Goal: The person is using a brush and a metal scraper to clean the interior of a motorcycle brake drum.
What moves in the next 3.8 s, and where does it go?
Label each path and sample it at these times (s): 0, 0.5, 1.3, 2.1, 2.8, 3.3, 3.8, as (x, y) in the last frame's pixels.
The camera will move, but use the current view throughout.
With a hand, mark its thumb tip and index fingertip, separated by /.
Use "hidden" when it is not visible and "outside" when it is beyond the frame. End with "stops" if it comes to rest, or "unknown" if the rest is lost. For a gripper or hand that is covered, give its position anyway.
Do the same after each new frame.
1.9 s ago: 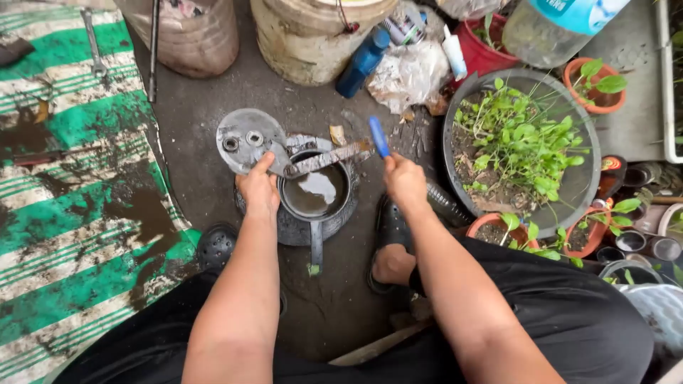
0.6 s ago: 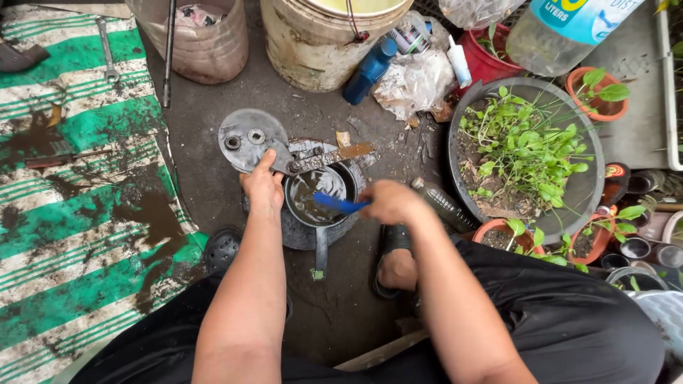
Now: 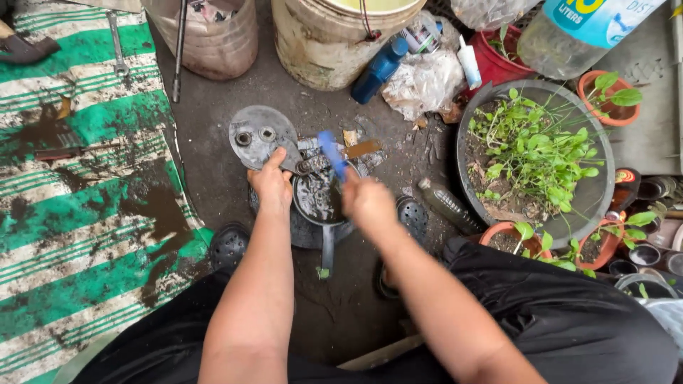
blue scrub brush: (334, 157) (371, 136) (374, 135) (340, 148) (320, 158) (361, 142) (381, 138)
right hand: (347, 190)/(349, 177) (380, 163)/(382, 151) (384, 161)/(386, 151) (348, 178)/(354, 172) (335, 193)/(340, 180) (373, 171)/(375, 160) (387, 165)/(389, 154)

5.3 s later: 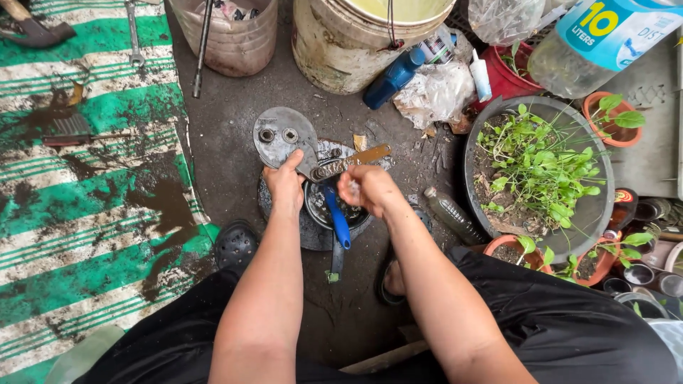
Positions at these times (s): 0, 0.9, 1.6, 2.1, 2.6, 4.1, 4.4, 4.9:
blue scrub brush: (337, 217) (337, 217) (337, 217) (337, 217) (366, 199) (398, 135) (373, 142) (383, 138)
right hand: (353, 164)/(342, 178) (349, 183)/(349, 196) (341, 190)/(343, 192) (394, 154)/(399, 156) (383, 219)/(386, 208) (397, 160)/(398, 152) (377, 170)/(383, 179) (391, 166)/(390, 156)

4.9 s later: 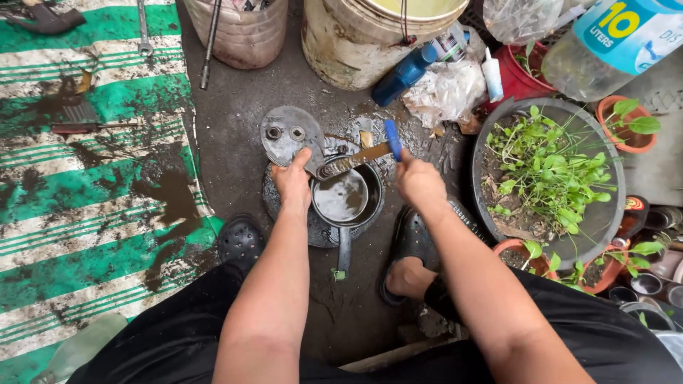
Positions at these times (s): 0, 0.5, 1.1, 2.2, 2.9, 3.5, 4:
blue scrub brush: (393, 141) (382, 146) (357, 158) (383, 151) (362, 168) (405, 148) (382, 154)
right hand: (397, 167)/(397, 157) (382, 177)/(394, 175) (371, 186)/(374, 182) (392, 179)/(391, 169) (371, 198)/(372, 187) (406, 175)/(407, 167) (383, 183)/(393, 186)

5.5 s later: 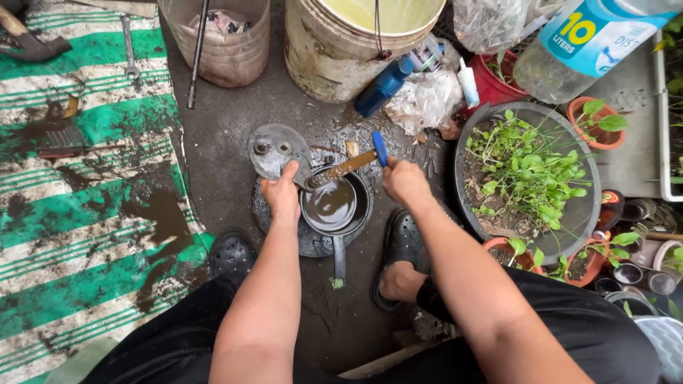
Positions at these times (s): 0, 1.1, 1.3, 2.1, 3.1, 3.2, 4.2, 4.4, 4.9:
blue scrub brush: (380, 149) (334, 232) (334, 232) (335, 211) (321, 169) (332, 180) (330, 208) (346, 193) (318, 176)
right hand: (386, 170)/(386, 162) (339, 201)/(340, 208) (328, 194)/(329, 203) (330, 227)/(347, 219) (340, 198)/(332, 188) (356, 210)/(346, 199) (342, 224)/(344, 221) (366, 215)/(364, 209) (334, 199)/(329, 196)

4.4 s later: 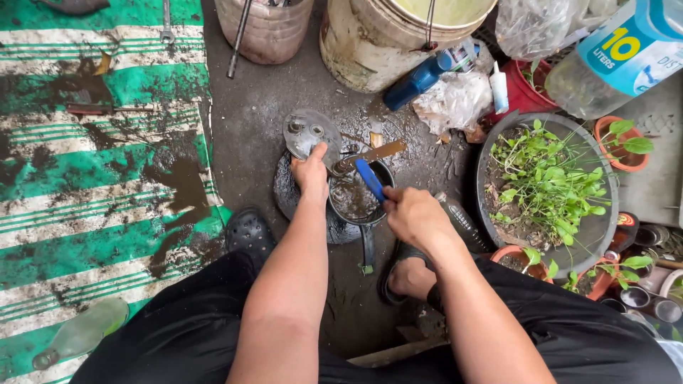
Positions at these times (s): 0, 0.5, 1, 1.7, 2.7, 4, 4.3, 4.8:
round metal brake plate with lever arm: (318, 142) (317, 140) (319, 141) (313, 144) (315, 139) (337, 119) (333, 127) (316, 120)
blue scrub brush: (370, 180) (345, 161) (375, 170) (345, 150) (367, 164) (401, 203) (439, 210) (439, 210)
left hand: (327, 142)/(308, 143) (328, 147)/(310, 148) (325, 150)/(308, 151) (317, 139)/(309, 145) (306, 139)/(305, 145) (338, 128)/(325, 124) (317, 120)/(312, 124) (298, 99)/(283, 117)
right hand: (391, 204)/(387, 198) (360, 185)/(353, 181) (384, 192)/(384, 193) (365, 179)/(365, 160) (381, 180)/(377, 165) (372, 212)/(372, 214) (386, 192)/(381, 197) (358, 171)/(349, 180)

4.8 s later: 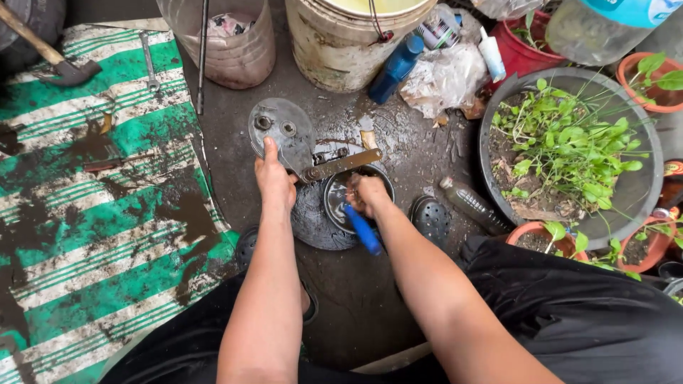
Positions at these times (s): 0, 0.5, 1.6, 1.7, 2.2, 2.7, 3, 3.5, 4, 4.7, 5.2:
round metal brake plate with lever arm: (292, 141) (320, 141) (315, 142) (316, 144) (306, 161) (283, 169) (264, 173) (268, 184) (279, 194) stops
blue scrub brush: (362, 229) (362, 229) (362, 229) (362, 229) (362, 229) (362, 229) (362, 229) (362, 229) (362, 229) (308, 176) (280, 182)
small dark saucepan: (355, 199) (337, 188) stops
left hand: (265, 126)/(263, 143) (293, 137)/(300, 143) (289, 155)/(289, 130) (290, 160)/(289, 128) (244, 149)/(276, 142) (274, 153)/(256, 146) (269, 170)/(249, 153) (270, 170)/(251, 169) (278, 183)/(253, 179) (299, 194)/(264, 164) (296, 196)/(262, 174)
right hand: (355, 178)/(348, 188) (406, 161)/(404, 159) (398, 140)/(386, 161) (394, 147)/(386, 161) (404, 159)/(404, 156) (406, 144)/(405, 139) (375, 158)/(378, 162) (380, 152)/(387, 151) (363, 185)/(367, 188) (376, 223)/(368, 205) (346, 226)/(337, 203)

